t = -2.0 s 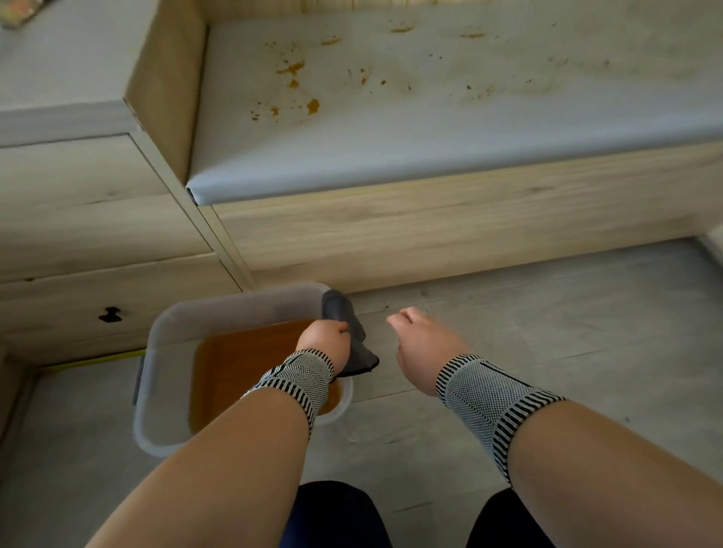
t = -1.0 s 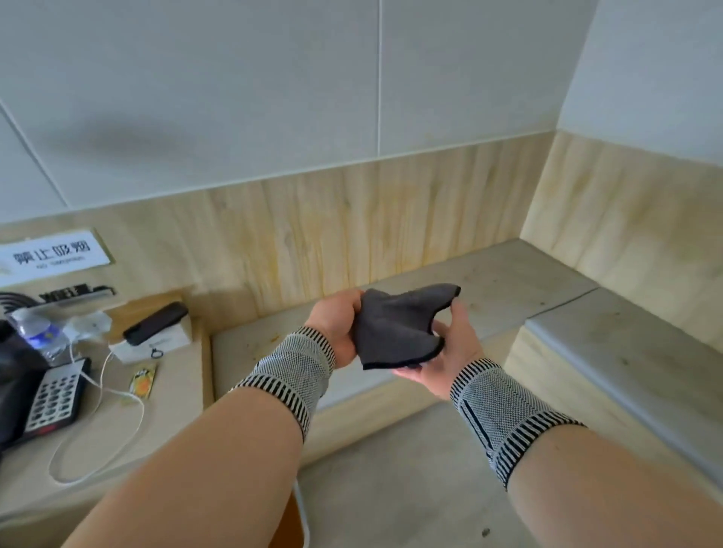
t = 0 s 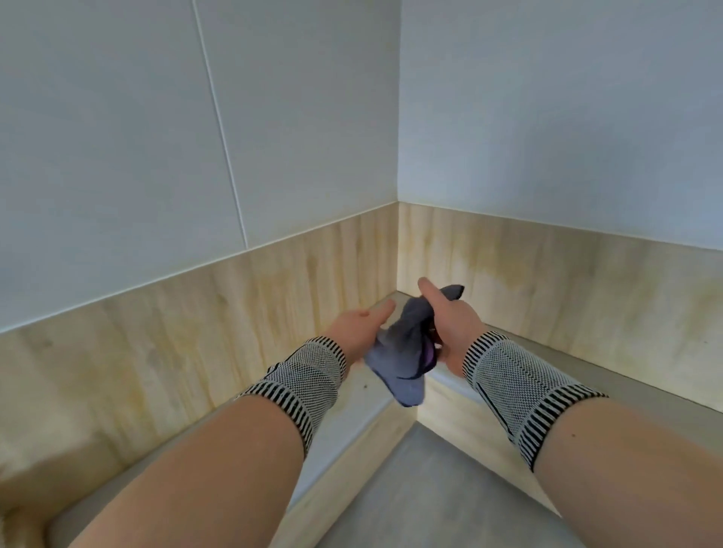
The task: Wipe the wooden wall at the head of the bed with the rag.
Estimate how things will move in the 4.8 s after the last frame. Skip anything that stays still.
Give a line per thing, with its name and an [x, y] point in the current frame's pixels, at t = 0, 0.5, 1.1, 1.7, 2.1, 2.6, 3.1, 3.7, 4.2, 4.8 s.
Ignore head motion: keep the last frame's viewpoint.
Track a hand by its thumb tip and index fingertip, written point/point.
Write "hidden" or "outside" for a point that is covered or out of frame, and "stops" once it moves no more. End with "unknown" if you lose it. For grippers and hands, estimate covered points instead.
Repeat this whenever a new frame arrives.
dark gray rag: [406, 345] [458, 317] [597, 276] [610, 265] [616, 269] [648, 273] [691, 280] outside outside outside
left hand: [395, 302]/[390, 326] [457, 258]/[456, 287] [543, 229]/[537, 245] [555, 233]/[555, 238] [603, 236]/[607, 240] [658, 243]/[656, 247] [694, 252]/[687, 248] outside outside outside
right hand: [418, 280]/[408, 309] [455, 319]/[469, 292] [658, 261]/[659, 260] [673, 248]/[669, 247] [643, 242]/[635, 240] [684, 254]/[673, 247] [711, 266]/[707, 269] outside outside outside

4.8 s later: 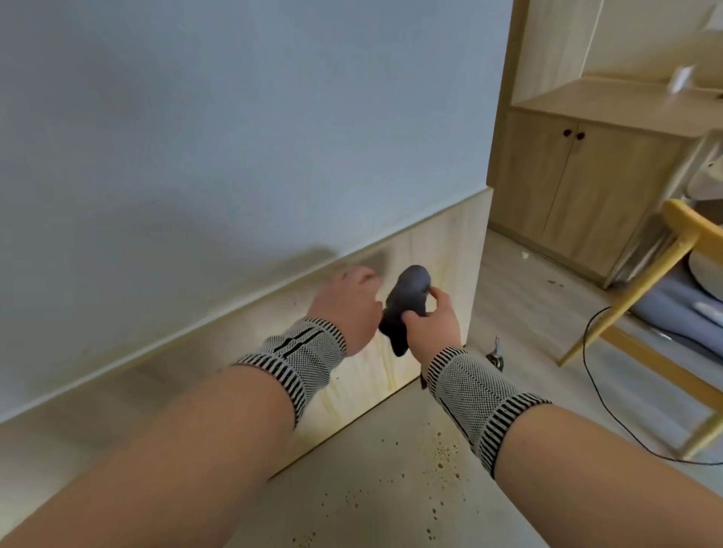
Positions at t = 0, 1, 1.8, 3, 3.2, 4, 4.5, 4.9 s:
dark gray rag: [406, 305] [429, 250] [446, 243] [472, 229] [475, 214] [431, 264] [415, 257] [410, 260]
left hand: [377, 294]/[379, 273] [381, 260]/[400, 233] [380, 261]/[402, 232] [382, 258]/[400, 233] [380, 263]/[399, 234] [388, 253]/[400, 235] [396, 256]/[400, 235] [394, 252]/[400, 235]
right hand: [408, 312]/[428, 285] [420, 269]/[441, 246] [436, 257]/[461, 233] [471, 234]/[487, 224] [468, 229]/[490, 205] [419, 278]/[444, 254] [400, 277]/[420, 251] [384, 289]/[404, 256]

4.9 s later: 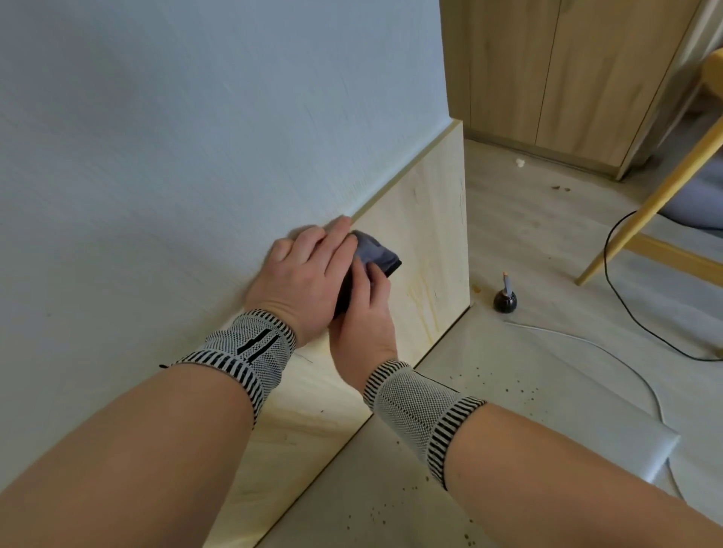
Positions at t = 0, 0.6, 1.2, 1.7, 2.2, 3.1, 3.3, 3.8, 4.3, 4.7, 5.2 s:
dark gray rag: [364, 264] [382, 286] [394, 249] [420, 266] [405, 240] [401, 293] [404, 245] [435, 220] [411, 293] [415, 296] [433, 299]
left hand: [333, 270]/[338, 236] [329, 272]/[341, 236] [331, 274]/[343, 254] [381, 238]/[406, 196] [386, 241]/[406, 194] [382, 245]/[404, 197] [382, 241]/[405, 196] [380, 241]/[405, 197] [381, 244]/[404, 196] [388, 252]/[405, 217] [420, 300]/[430, 272]
right hand: [337, 315]/[354, 261] [364, 312]/[393, 275] [374, 280]/[404, 239] [397, 284]/[429, 253] [384, 268]/[412, 227] [381, 314]/[405, 286] [385, 272]/[418, 234] [419, 236]/[448, 212] [397, 307]/[425, 283] [402, 316]/[426, 288] [424, 318]/[442, 291]

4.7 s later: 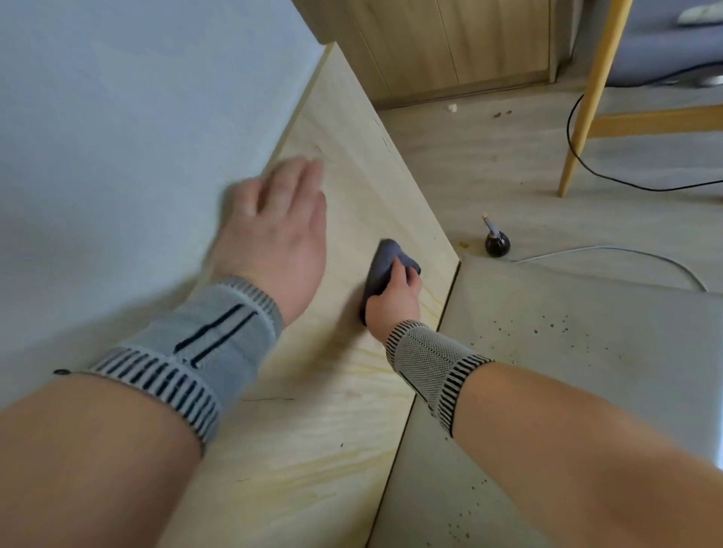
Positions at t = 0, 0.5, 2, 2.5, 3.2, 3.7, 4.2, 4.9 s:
dark gray rag: [386, 273] [411, 269] [414, 306] [297, 292] [251, 322] [230, 363] [240, 365] [240, 363]
left hand: [312, 230]/[319, 182] [391, 275]/[391, 240] [378, 351]/[372, 314] [222, 407]/[220, 336] [190, 465]/[167, 394] [185, 462]/[169, 395] [146, 493]/[155, 407] [128, 530]/[150, 441]
right hand: [379, 301]/[395, 260] [410, 294]/[418, 256] [418, 318]/[424, 294] [298, 318]/[305, 266] [256, 366]/[258, 295] [245, 412]/[231, 350] [247, 407]/[245, 334] [247, 403]/[253, 328]

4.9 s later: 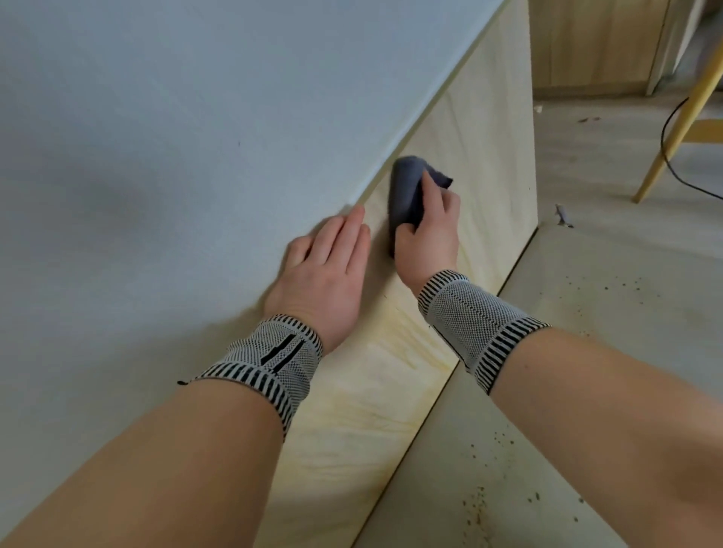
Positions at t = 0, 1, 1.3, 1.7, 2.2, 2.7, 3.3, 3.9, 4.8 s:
dark gray rag: [411, 199] [386, 228] [402, 215] [390, 254] [405, 290] [398, 235] [460, 230] [414, 247] [396, 298]
left hand: [344, 269]/[351, 229] [353, 270]/[366, 212] [352, 268]/[367, 212] [356, 268]/[368, 208] [351, 270]/[367, 207] [349, 270]/[360, 221] [347, 274]/[356, 231] [354, 270]/[368, 212] [352, 275]/[367, 217]
right hand: [411, 229]/[426, 176] [377, 270]/[386, 217] [396, 252]/[411, 197] [387, 287]/[395, 233] [408, 300]/[424, 265] [400, 258]/[416, 215] [448, 238]/[463, 224] [408, 276]/[422, 238] [391, 324]/[402, 286]

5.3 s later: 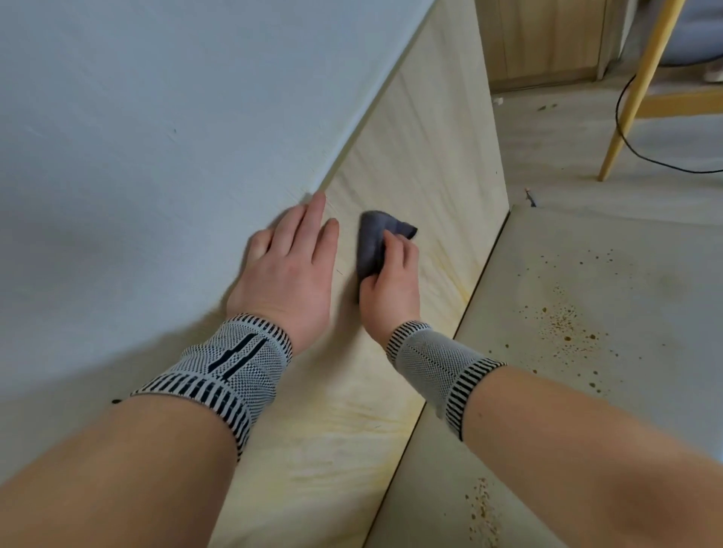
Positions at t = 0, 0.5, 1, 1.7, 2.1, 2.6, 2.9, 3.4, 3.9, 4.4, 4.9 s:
dark gray rag: [378, 245] [418, 243] [435, 221] [458, 288] [469, 287] [479, 267] [464, 314] [454, 322] [435, 277] [348, 286] [361, 302]
left hand: [313, 274]/[324, 220] [362, 243]/[364, 193] [415, 242]/[417, 210] [450, 287]/[449, 265] [463, 293]/[458, 276] [464, 292]/[454, 284] [453, 306]/[451, 289] [440, 327]/[434, 309] [387, 283]/[396, 245] [302, 317]/[321, 259] [300, 306]/[322, 243]
right hand: [376, 280]/[383, 237] [419, 260]/[430, 227] [438, 242]/[444, 210] [463, 287]/[466, 280] [476, 282]/[478, 279] [472, 274]/[472, 260] [461, 322]/[470, 312] [456, 320]/[465, 311] [429, 293]/[443, 267] [344, 326]/[347, 277] [352, 335]/[366, 291]

